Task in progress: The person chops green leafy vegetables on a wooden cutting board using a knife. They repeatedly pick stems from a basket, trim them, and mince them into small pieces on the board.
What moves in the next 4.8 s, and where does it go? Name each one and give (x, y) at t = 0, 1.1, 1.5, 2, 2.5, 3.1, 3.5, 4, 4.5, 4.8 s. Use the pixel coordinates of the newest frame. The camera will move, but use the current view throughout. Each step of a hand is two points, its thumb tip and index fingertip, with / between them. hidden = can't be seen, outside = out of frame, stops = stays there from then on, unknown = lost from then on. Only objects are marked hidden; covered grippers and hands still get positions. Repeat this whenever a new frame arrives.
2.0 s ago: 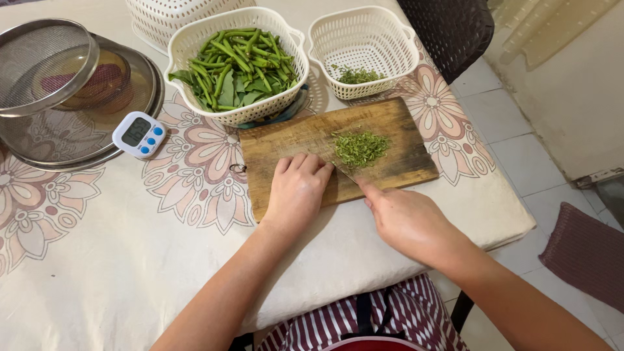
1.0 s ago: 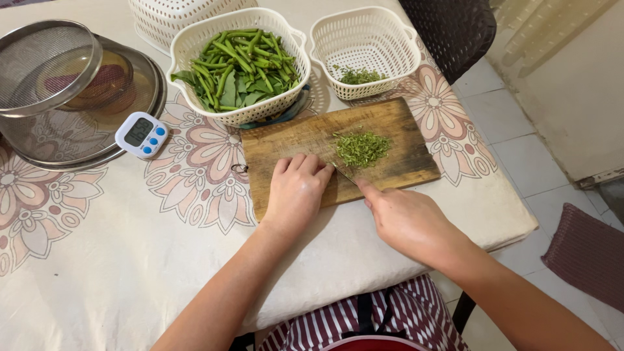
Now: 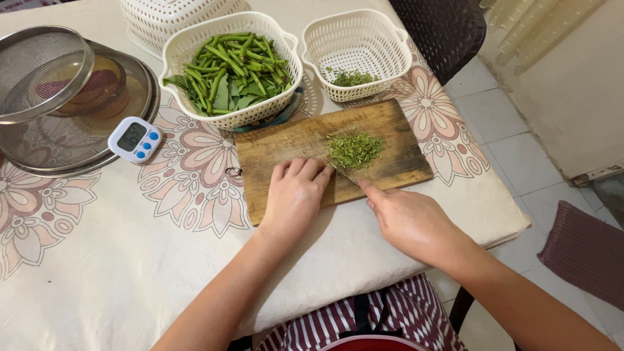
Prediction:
small knife with teal handle: (352, 178) (334, 167) (351, 180) (339, 170) (338, 173) (347, 181) (330, 165) (350, 182) (344, 175) (334, 168)
right hand: (374, 206)/(366, 183) (365, 193)/(345, 164) (372, 205)/(366, 188) (364, 190)/(351, 169) (370, 199)/(350, 171) (373, 206)/(363, 184) (354, 183)/(341, 163) (368, 205)/(362, 185) (372, 203)/(355, 177) (366, 192)/(346, 165)

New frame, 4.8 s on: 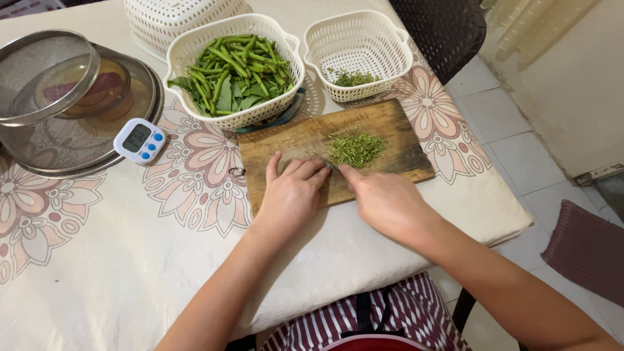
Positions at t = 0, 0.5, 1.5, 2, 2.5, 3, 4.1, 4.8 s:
small knife with teal handle: (335, 168) (345, 176) (346, 179) (330, 170) (346, 180) (328, 167) (332, 170) (343, 179)
left hand: (317, 194)/(325, 172) (314, 192)/(324, 168) (316, 193)/(324, 169) (316, 191)/(321, 177) (313, 196)/(318, 182) stops
right hand: (367, 191)/(347, 164) (371, 204)/(356, 179) (370, 203)/(360, 182) (356, 187)/(337, 163) (363, 199)/(357, 181) (356, 186)/(336, 160) (364, 196)/(342, 166) (365, 201)/(357, 183)

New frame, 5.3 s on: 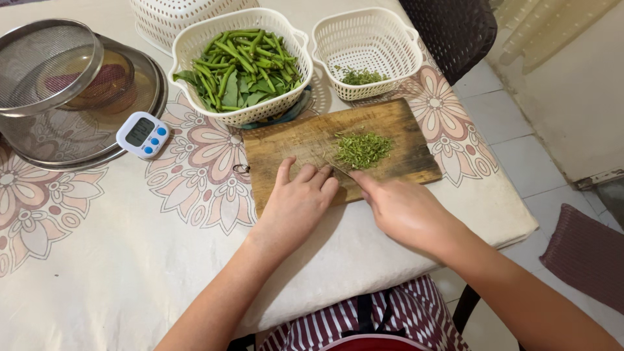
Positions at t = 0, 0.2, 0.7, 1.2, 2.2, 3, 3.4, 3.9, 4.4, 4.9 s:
small knife with teal handle: (347, 175) (354, 182) (340, 170) (394, 157) (346, 131) (385, 118) (394, 150) (387, 153) (382, 158) (379, 152)
thin green vegetable stem: hidden hidden hidden hidden hidden (333, 129) (365, 171) (361, 176) (358, 181) (357, 176)
left hand: (320, 198)/(326, 185) (321, 198)/(328, 185) (328, 190)/(331, 176) (350, 142)/(361, 138) (213, 88)/(209, 88) (325, 138)/(333, 117) (356, 176)/(373, 158) (353, 182)/(369, 163) (348, 189)/(368, 172) (345, 185)/(365, 165)
right hand: (369, 195)/(358, 177) (374, 206)/(368, 187) (357, 184)/(349, 167) (400, 174)/(405, 155) (341, 139)/(333, 121) (381, 127)/(374, 113) (374, 171)/(384, 157) (363, 180)/(378, 161) (358, 181)/(378, 159) (355, 173)/(379, 161)

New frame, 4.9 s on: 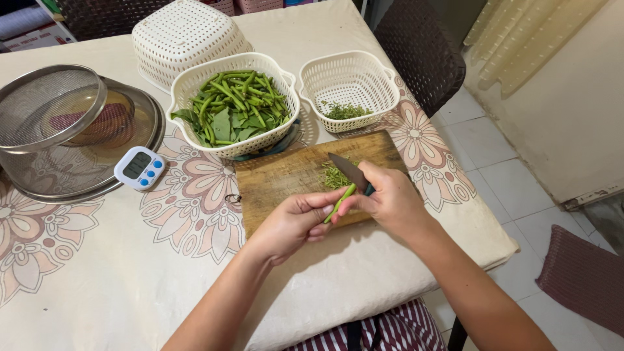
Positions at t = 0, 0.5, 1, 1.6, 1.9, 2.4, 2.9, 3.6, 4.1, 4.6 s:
small knife with teal handle: (360, 180) (355, 177) (353, 168) (355, 173) (363, 171) (352, 177) (334, 182) (336, 208) (349, 198) (351, 157)
thin green vegetable stem: (340, 203) (339, 194) (347, 184) (350, 182) (352, 182) (350, 182) (334, 191) (324, 196) (275, 178) (274, 177)
left hand: (330, 212)/(348, 193) (330, 204)/(347, 183) (333, 201)/(345, 183) (337, 206)/(348, 185) (337, 207)/(348, 188) (334, 205)/(344, 186) (334, 200)/(335, 167) (314, 200)/(327, 192) (267, 180)/(275, 168) (220, 125)/(227, 118)
right hand: (337, 200)/(361, 189) (336, 194)/(348, 184) (352, 177)/(355, 190) (342, 188)/(345, 187) (343, 188)/(353, 185) (341, 187)/(344, 187) (341, 181)/(345, 206) (327, 204)/(345, 225) (341, 182)/(347, 206) (343, 135)/(338, 153)

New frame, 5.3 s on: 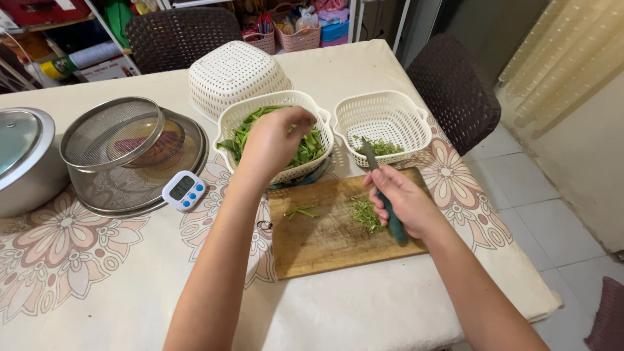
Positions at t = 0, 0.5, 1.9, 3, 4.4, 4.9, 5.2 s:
small knife with teal handle: (380, 185) (417, 200) (404, 216) (395, 224) (374, 211) stops
thick green vegetable stem: hidden (376, 206) (386, 223) (379, 237) (375, 209) (379, 202) (382, 199)
left hand: (305, 130)/(312, 122) (366, 212)/(370, 202) (372, 241)/(388, 220) (366, 250)/(384, 235) (360, 227)/(370, 218) stops
right hand: (375, 175)/(368, 188) (397, 202)/(398, 205) (378, 232)/(406, 224) (375, 245)/(403, 228) (365, 218)/(375, 215) (360, 222)/(384, 226) (366, 219)/(373, 222)

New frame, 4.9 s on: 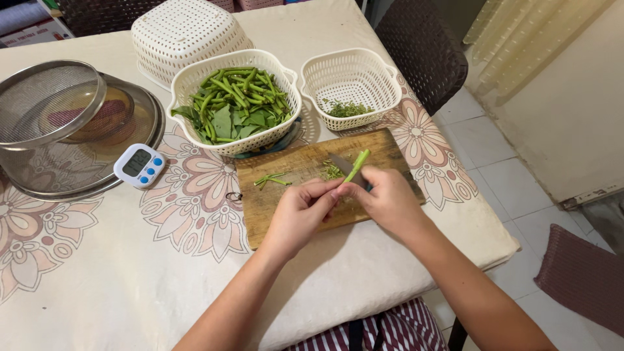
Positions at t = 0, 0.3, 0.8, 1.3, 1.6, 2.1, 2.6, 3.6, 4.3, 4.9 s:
small knife with teal handle: (355, 175) (350, 175) (352, 175) (339, 180) (346, 209) (356, 212) (371, 190) (360, 206) (350, 205) (347, 203)
thick green vegetable stem: (356, 168) (359, 165) (358, 164) (353, 165) (337, 199) (278, 177) (279, 178) (256, 172) stops
left hand: (338, 194)/(348, 183) (338, 193)/(350, 186) (340, 197)/(351, 184) (339, 194)/(348, 181) (321, 210)/(338, 163) (262, 173)/(269, 167) (269, 183)/(274, 158) (308, 203)/(318, 190) (311, 213)/(322, 193) (312, 212)/(325, 190)
right hand: (337, 188)/(361, 192) (343, 185)/(350, 189) (341, 188)/(349, 189) (346, 178)/(346, 204) (343, 187)/(358, 227) (349, 193)/(362, 223) (372, 206)/(373, 180) (374, 226)/(361, 199) (373, 230)/(354, 202) (369, 226)/(352, 199)

